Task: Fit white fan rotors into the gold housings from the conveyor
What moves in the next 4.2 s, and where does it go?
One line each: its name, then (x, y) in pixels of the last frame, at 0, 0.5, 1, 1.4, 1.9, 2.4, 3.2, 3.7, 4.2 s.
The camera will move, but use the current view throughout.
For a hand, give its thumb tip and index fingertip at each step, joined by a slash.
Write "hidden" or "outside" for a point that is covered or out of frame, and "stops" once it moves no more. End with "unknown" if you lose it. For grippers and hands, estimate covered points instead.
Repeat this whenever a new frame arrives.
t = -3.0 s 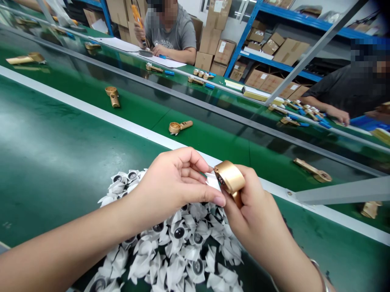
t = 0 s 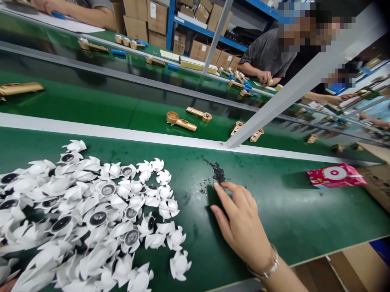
gold fan housing: (199, 114) (199, 114) (199, 114) (199, 114) (199, 114) (161, 107) (105, 163) (82, 177) (89, 158)
white fan rotor: hidden hidden (8, 196) (74, 166) (64, 161) (14, 135) (65, 164) (60, 172) (54, 159)
right hand: (216, 204)/(213, 186) (214, 188)/(211, 192) (167, 164)/(165, 174) (104, 163)/(95, 172) (108, 160)/(83, 153) (157, 108)/(164, 97) (94, 147)/(97, 124) (73, 179)/(65, 146) (85, 179)/(65, 133)

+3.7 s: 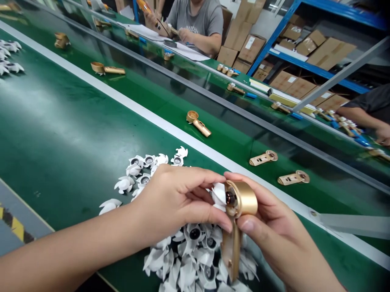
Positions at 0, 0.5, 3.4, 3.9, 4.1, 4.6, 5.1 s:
gold fan housing: (238, 213) (249, 200) (233, 119) stops
gold fan housing: (263, 158) (263, 158) (263, 158) (195, 120) (208, 135) (237, 212) (227, 209)
white fan rotor: (219, 195) (228, 188) hidden hidden hidden hidden hidden
white fan rotor: hidden hidden (246, 246) (175, 159) (168, 153) (205, 199) (204, 204)
left hand: (233, 229)/(237, 195) (229, 218)/(234, 163) (256, 274)/(251, 227) (173, 159)/(169, 148) (167, 159)/(165, 141) (207, 215)/(218, 180) (201, 217)/(221, 186)
right hand: (238, 214)/(231, 177) (231, 211)/(242, 170) unknown

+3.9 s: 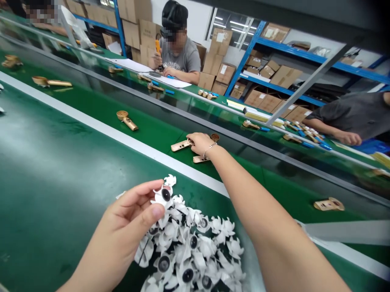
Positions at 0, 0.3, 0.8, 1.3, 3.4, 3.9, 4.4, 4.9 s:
gold fan housing: (182, 145) (193, 164) (219, 255) (211, 251) (160, 137) stops
white fan rotor: (163, 196) (155, 196) (190, 244) (189, 251) hidden hidden hidden hidden
white fan rotor: hidden hidden (105, 235) (105, 235) hidden (184, 247) (193, 244) (125, 181)
left hand: (161, 199)/(157, 184) (154, 204)/(152, 183) (194, 261)/(200, 223) (189, 264)/(201, 233) unknown
right hand: (185, 141)/(186, 135) (201, 173)/(196, 155) (212, 286)/(209, 228) (201, 278)/(190, 225) (287, 268)/(288, 275) (204, 250)/(198, 264) (207, 240)/(202, 250) (160, 154)/(159, 149)

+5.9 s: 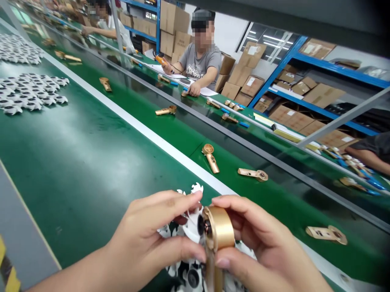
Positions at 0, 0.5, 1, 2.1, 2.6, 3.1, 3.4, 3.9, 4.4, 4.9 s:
gold fan housing: (217, 239) (227, 243) (220, 223) (209, 158) stops
gold fan housing: (253, 174) (253, 174) (253, 174) (253, 174) (253, 174) (253, 174) (253, 174) (253, 174) (253, 174) (184, 123)
white fan rotor: (195, 225) (196, 233) (198, 214) hidden hidden hidden hidden hidden hidden hidden
white fan rotor: hidden hidden hidden (173, 203) (179, 197) (185, 190) (235, 274) (239, 274) (227, 248) (184, 166)
left hand: (207, 254)/(211, 201) (208, 260)/(213, 212) (201, 250)/(206, 191) unknown
right hand: (211, 256)/(213, 205) (210, 256)/(212, 210) (210, 237)/(215, 208) (332, 254)/(323, 248) outside outside outside (252, 271)/(250, 279) unknown

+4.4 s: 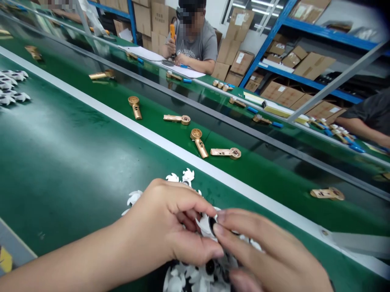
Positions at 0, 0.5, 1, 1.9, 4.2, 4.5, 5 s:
gold fan housing: (177, 119) (172, 114) (231, 216) (224, 211) (199, 137) stops
white fan rotor: (208, 226) (148, 149) (198, 202) (220, 213) hidden hidden hidden
left hand: (220, 247)/(218, 213) (163, 164)/(151, 139) (206, 245)/(207, 191) (224, 229)/(240, 202) unknown

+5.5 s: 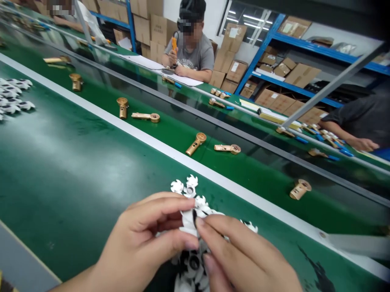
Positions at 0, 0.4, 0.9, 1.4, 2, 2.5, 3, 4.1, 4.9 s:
gold fan housing: (146, 117) (132, 111) (195, 213) outside (271, 287) (259, 254) (284, 183) stops
white fan rotor: (190, 221) (115, 161) (163, 190) (222, 273) (234, 251) (243, 225) hidden hidden hidden
left hand: (194, 229)/(193, 203) (111, 164)/(107, 151) (163, 201)/(161, 178) outside/(244, 276) (210, 281)/(240, 240) (222, 240)/(247, 201) (216, 135)/(215, 129) unknown
right hand: (211, 245)/(191, 224) (133, 109)/(137, 105) (198, 215)/(198, 173) outside/(246, 245) outside/(253, 232) (253, 235)/(240, 200) (291, 181)/(296, 179) (318, 232)/(317, 224) (331, 271)/(324, 280)

